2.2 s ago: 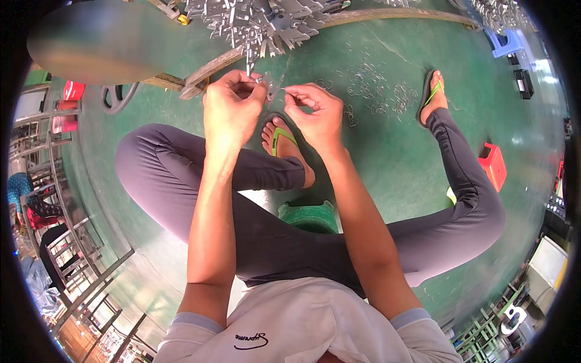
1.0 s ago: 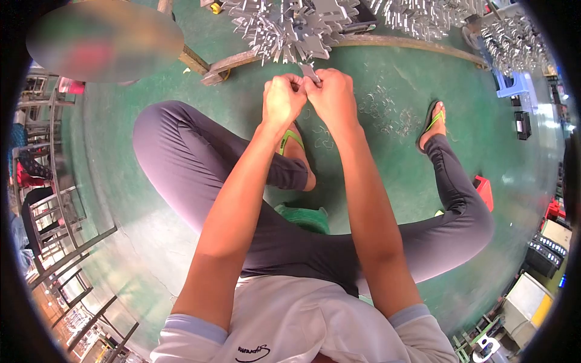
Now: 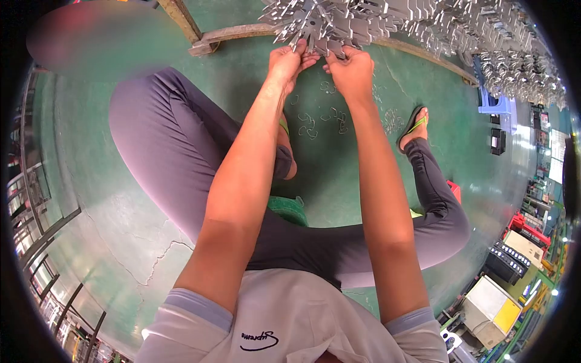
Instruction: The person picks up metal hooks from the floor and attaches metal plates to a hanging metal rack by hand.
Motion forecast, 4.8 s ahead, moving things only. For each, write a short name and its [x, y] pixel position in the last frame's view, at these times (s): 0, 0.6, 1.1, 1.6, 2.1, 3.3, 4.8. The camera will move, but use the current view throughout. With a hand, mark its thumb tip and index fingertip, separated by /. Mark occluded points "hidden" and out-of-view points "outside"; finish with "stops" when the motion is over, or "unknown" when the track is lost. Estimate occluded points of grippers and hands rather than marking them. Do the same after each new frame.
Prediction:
hanging rack of metal plates: [325, 16] [325, 16] [325, 16] [325, 16] [325, 16] outside outside
left hand: [303, 40]/[310, 48] [309, 43]/[312, 50] [311, 44]/[312, 47] [307, 49]/[311, 51] [300, 49]/[311, 47] [311, 49]/[313, 50] [328, 55]/[332, 54]
right hand: [329, 54]/[331, 54] [337, 59]/[344, 59] [324, 52]/[325, 59] [321, 55]/[324, 62] [324, 54]/[330, 57] [397, 33]/[438, 19] [350, 50]/[356, 50]

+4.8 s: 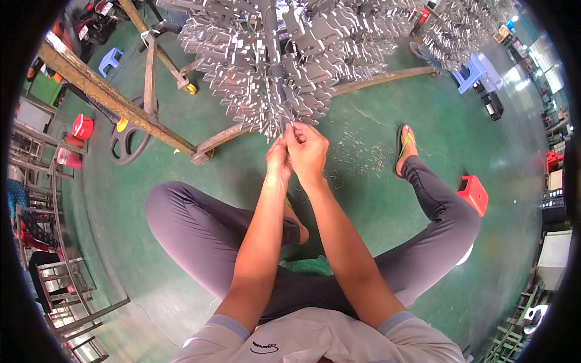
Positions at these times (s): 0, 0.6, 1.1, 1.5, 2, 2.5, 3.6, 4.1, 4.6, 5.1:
thin wire hook: hidden hidden hidden hidden hidden hidden [252, 134] [246, 137] [260, 129] [263, 131]
hanging rack of metal plates: [271, 64] [265, 62] [253, 69] [256, 68] [258, 71] [250, 73] [262, 88] stops
left hand: [287, 133]/[291, 130] [278, 132]/[282, 131] [257, 142]/[257, 150] [273, 113]/[264, 106] [260, 106]/[256, 105] [247, 101]/[245, 101] [262, 136]/[262, 129] [259, 138]/[253, 135] [270, 128]/[262, 130] [269, 129]/[265, 127]
right hand: [289, 127]/[295, 123] [278, 125]/[285, 123] [269, 124]/[273, 124] [275, 132]/[278, 127] [275, 122]/[280, 118] [270, 116]/[273, 116] [291, 112]/[295, 112] [286, 111]/[292, 110] stops

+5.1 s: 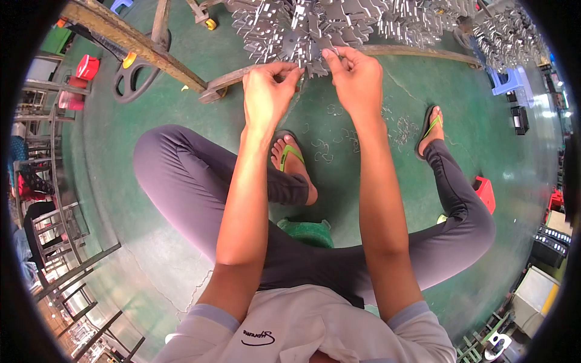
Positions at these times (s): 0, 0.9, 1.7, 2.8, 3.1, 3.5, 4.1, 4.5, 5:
small grey metal plate: [328, 47] [312, 62] [295, 117] [285, 112] [306, 101] [301, 97] [306, 97] [308, 96] [315, 99]
thin wire hook: [292, 72] [296, 76] hidden hidden hidden hidden hidden [291, 88] [298, 94]
left hand: [301, 70]/[295, 68] [296, 82]/[291, 81] [300, 81]/[298, 85] [283, 79]/[280, 92] [287, 80]/[283, 93] [291, 83]/[288, 93] [293, 85]/[289, 93] [294, 88]/[293, 90] [296, 93]/[299, 94]
right hand: [325, 53]/[333, 51] [316, 70]/[325, 75] [329, 111]/[340, 115] [285, 114]/[292, 110] [312, 102]/[307, 100] [309, 96]/[302, 93] [314, 95]/[305, 93] [313, 95]/[307, 93] [321, 97]/[318, 94]

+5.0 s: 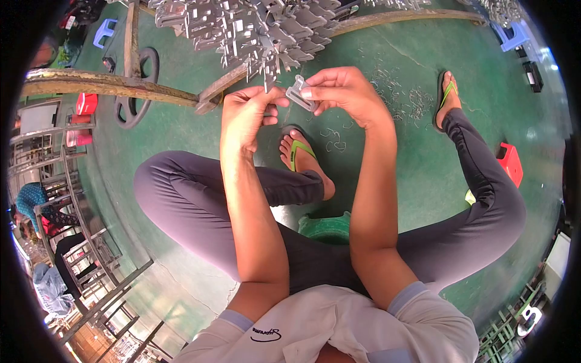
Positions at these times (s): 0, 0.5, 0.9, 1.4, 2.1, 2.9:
small grey metal plate: [300, 94] [304, 93] [303, 91] [302, 84] [300, 88] [262, 61]
left hand: [278, 92]/[283, 92] [285, 91]/[289, 91] [279, 87]/[279, 81] [277, 82]/[278, 83] [278, 82]/[277, 79] [242, 77]/[237, 79]
right hand: [307, 91]/[305, 87] [311, 91]/[308, 87] [309, 88]/[305, 85] [310, 81]/[305, 78] [306, 86]/[302, 84] [263, 62]/[271, 60]

